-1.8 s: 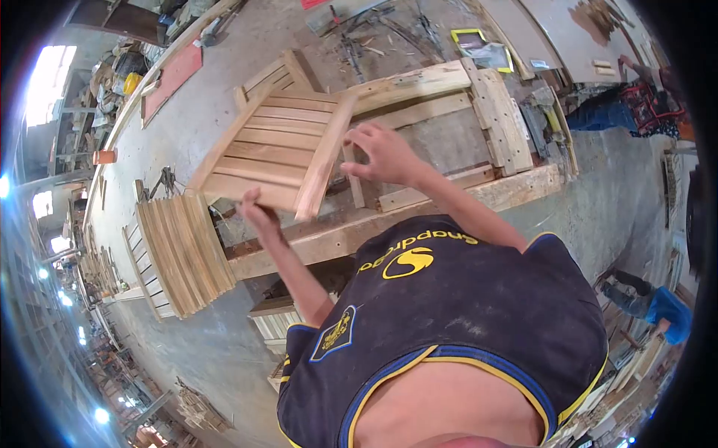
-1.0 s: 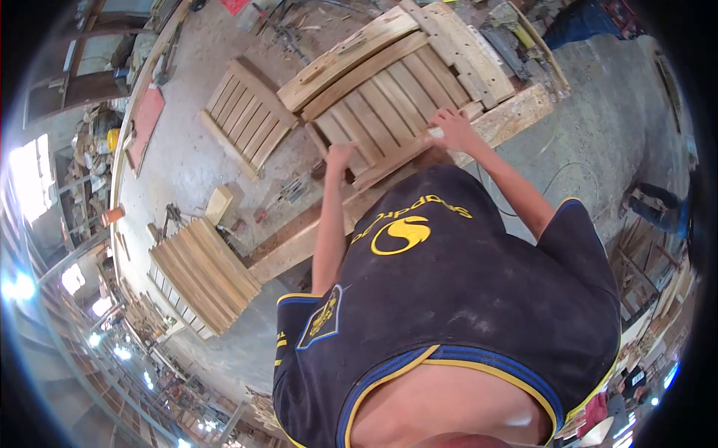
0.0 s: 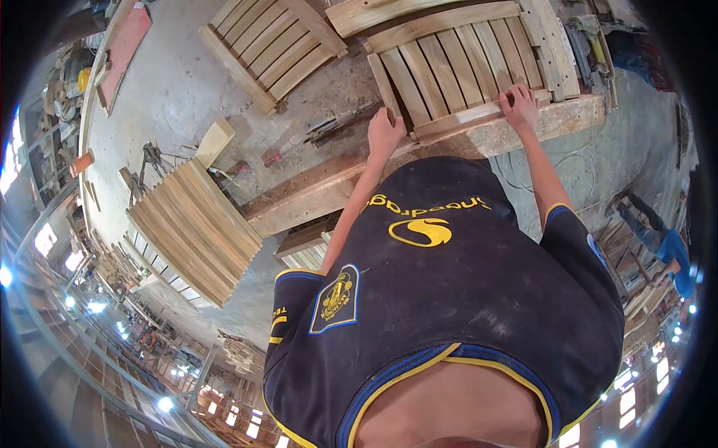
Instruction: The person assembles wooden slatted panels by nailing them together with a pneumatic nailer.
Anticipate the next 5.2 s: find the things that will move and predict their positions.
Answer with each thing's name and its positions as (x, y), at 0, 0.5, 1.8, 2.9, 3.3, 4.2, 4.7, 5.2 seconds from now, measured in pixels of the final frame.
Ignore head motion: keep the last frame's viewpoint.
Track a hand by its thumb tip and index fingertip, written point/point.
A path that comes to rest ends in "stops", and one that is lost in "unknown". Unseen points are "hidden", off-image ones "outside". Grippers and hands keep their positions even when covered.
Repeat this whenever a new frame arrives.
pneumatic nail gun: (590, 50) (590, 50) (590, 50) (590, 50) (590, 50) (571, 34) (547, 34) (538, 33)
red-handled toggle clamp: (320, 127) (320, 127) (320, 127) (320, 127) (320, 127) (353, 112) stops
thick wooden clamping beam: (387, 9) (387, 9) (387, 9) (431, 11) (430, 4) stops
left hand: (401, 120)/(390, 117) (404, 115)/(393, 115) (370, 65)/(362, 69) outside (303, 25)/(313, 25) (329, 100)/(326, 105) stops
right hand: (503, 94)/(509, 94) (504, 96)/(510, 94) (511, 80)/(516, 82) outside (593, 15)/(598, 18) (566, 25)/(566, 31) (539, 23)/(543, 30) (530, 23)/(532, 29)

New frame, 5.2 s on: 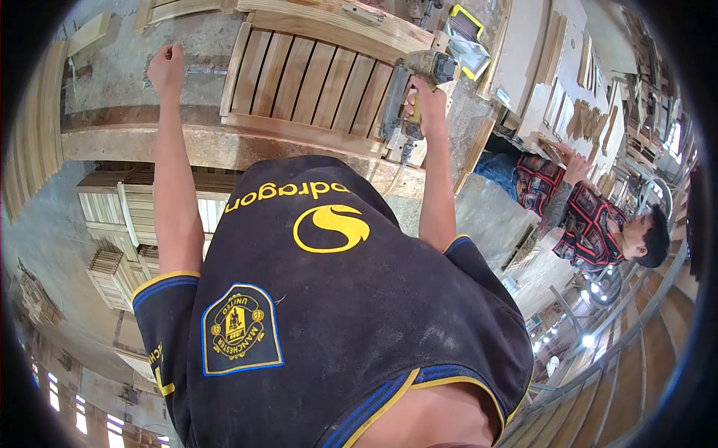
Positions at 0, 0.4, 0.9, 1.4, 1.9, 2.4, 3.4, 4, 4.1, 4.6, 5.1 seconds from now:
pneumatic nail gun: (415, 92) (391, 79) (330, 50) (283, 32) (251, 134) (267, 146) (355, 162) (446, 158) (453, 155) (456, 146) (456, 146)
red-handled toggle clamp: (191, 69) (188, 75) (185, 72) (174, 77) hidden hidden (189, 71) (179, 81) (156, 74) stops
left hand: (179, 43)/(176, 49) (178, 44)/(177, 48) (177, 44)/(177, 47) (172, 42)/(172, 48) (175, 41)/(176, 49) (175, 40)/(178, 51) (170, 45)/(172, 49) (185, 71)/(174, 67) (208, 32)/(196, 33) outside unknown
right hand: (414, 80)/(412, 85) (386, 68)/(385, 75) (323, 40)/(328, 45) (276, 27)/(283, 32) (266, 148)/(268, 127) (281, 164)/(282, 139) (366, 184)/(370, 161) (448, 158)/(442, 162) (460, 150)/(460, 154) (448, 4)/(432, 1) outside

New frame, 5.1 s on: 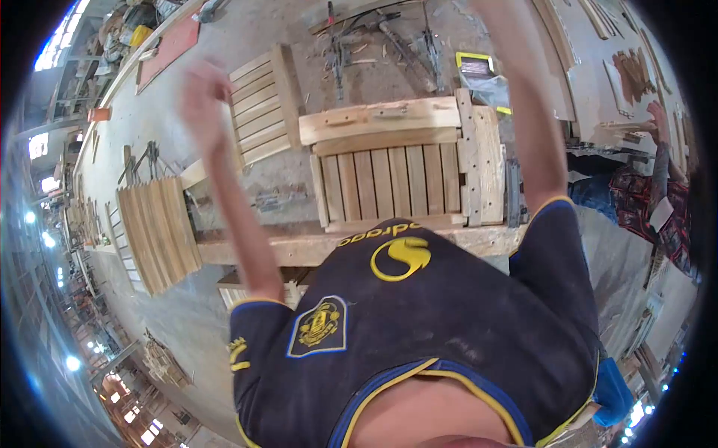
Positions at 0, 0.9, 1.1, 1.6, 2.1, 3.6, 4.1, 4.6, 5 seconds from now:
slatted wooden panel: (390, 183) (393, 179) (387, 179) (170, 223) (120, 256) (120, 246) stops
slatted wooden panel: (258, 110) (258, 110) (258, 110) (258, 110) (258, 110) (273, 94) (248, 119) (349, 170) (386, 179)
short wooden block: (319, 190) (319, 190) (319, 190) (319, 190) (319, 190) (319, 190) (319, 190) (315, 183) (312, 177)
left hand: (236, 104)/(249, 109) (341, 190)/(319, 190) (340, 199)/(337, 200) (136, 285)/(145, 277) (131, 296)/(141, 299) (130, 293)/(133, 290) (220, 179)/(241, 167) (280, 181)/(291, 182) (327, 196)/(314, 198)
right hand: outside (459, 204)/(455, 206) (466, 224)/(463, 223) (192, 168)/(211, 161) (103, 203)/(109, 187) (288, 108)/(306, 102) (247, 160)/(256, 157) (375, 230)/(376, 219) (409, 219)/(414, 214)

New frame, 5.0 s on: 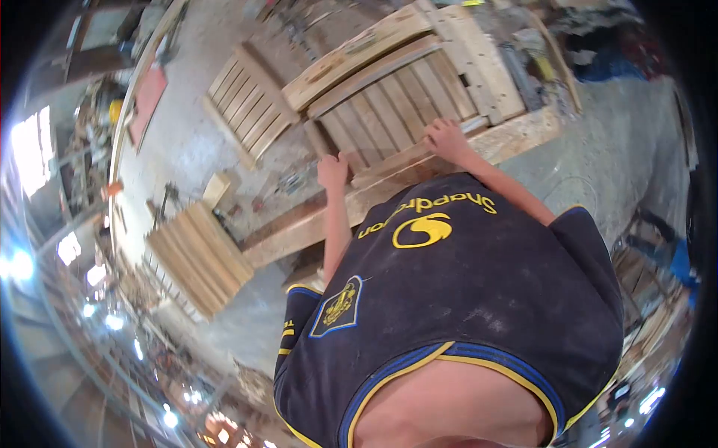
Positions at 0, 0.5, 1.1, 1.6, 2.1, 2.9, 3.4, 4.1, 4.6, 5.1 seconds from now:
pneumatic nail gun: (532, 63) (532, 63) (532, 63) (532, 63) (532, 63) (532, 63) (532, 63) (527, 60) (460, 52) (451, 60)
red-handled toggle clamp: (291, 25) (291, 25) (291, 25) (291, 25) (291, 25) (287, 27) (297, 31) (302, 46) hidden hidden
red-handled toggle clamp: (288, 185) (288, 185) (288, 185) (282, 186) (308, 166) (287, 99) (287, 99) (306, 165) (302, 173) (299, 171)
short wooden block: (319, 140) (324, 141) (333, 148) stops
left hand: (339, 151)/(329, 158) (342, 160)/(335, 160) (327, 158)/(325, 158) (241, 201)/(248, 192) (305, 165)/(305, 169) outside (289, 26)/(297, 31) (300, 154)/(301, 163) (290, 155)/(292, 161) (287, 156)/(290, 162)
right hand: (427, 140)/(431, 132) (427, 134)/(428, 130) (426, 134)/(429, 131) (429, 133)/(432, 129) (428, 134)/(432, 129) outside outside (530, 56)/(532, 58) (451, 47)/(455, 48) (443, 57)/(448, 58)

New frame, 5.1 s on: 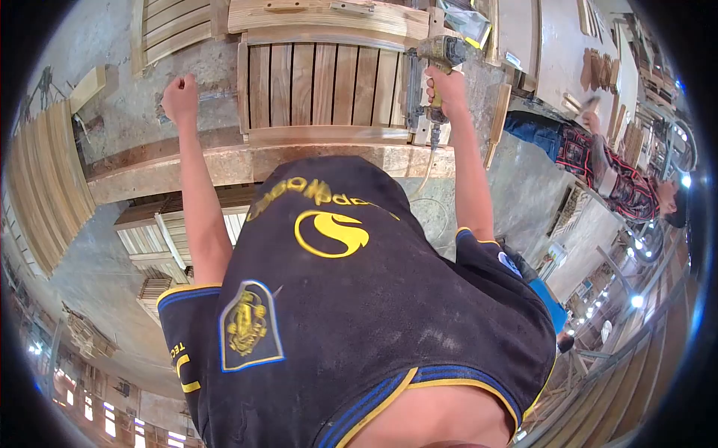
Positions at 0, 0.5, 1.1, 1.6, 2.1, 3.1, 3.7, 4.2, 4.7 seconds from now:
pneumatic nail gun: (432, 78) (413, 67) (337, 45) (316, 47) (299, 76) (314, 157) (375, 154) (381, 155) (414, 155)
red-handled toggle clamp: (196, 101) (197, 102) (180, 107) (179, 110) (177, 114) (180, 114) (194, 103) stops
right hand: (427, 71)/(430, 74) (406, 64)/(409, 68) (331, 47)/(336, 50) (305, 49)/(313, 52) (288, 92)/(298, 89) (330, 169)/(325, 149) (389, 172)/(383, 148) (397, 175)/(394, 151) (420, 173)/(423, 153)

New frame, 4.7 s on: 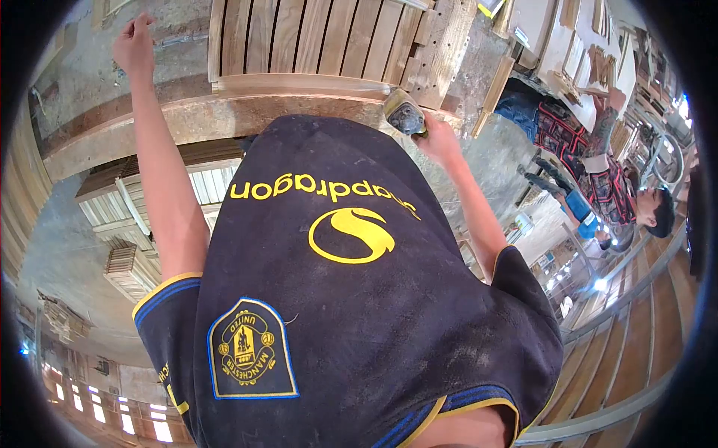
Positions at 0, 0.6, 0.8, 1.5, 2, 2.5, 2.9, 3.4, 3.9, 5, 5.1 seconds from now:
pneumatic nail gun: (406, 114) (487, 82) (477, 82) (484, 82) (484, 82) (484, 82) (484, 82) hidden hidden hidden hidden
red-handled toggle clamp: (155, 50) (146, 91) (138, 82) (121, 61) stops
short wooden block: (215, 40) (215, 40) (215, 40) (215, 40) (217, 16) (205, 26) (205, 26) (205, 26) hidden hidden hidden
left hand: (144, 15)/(151, 18) (174, 66)/(160, 75) outside unknown
right hand: (414, 135)/(419, 114) (484, 91)/(485, 92) (495, 63)/(494, 66) unknown

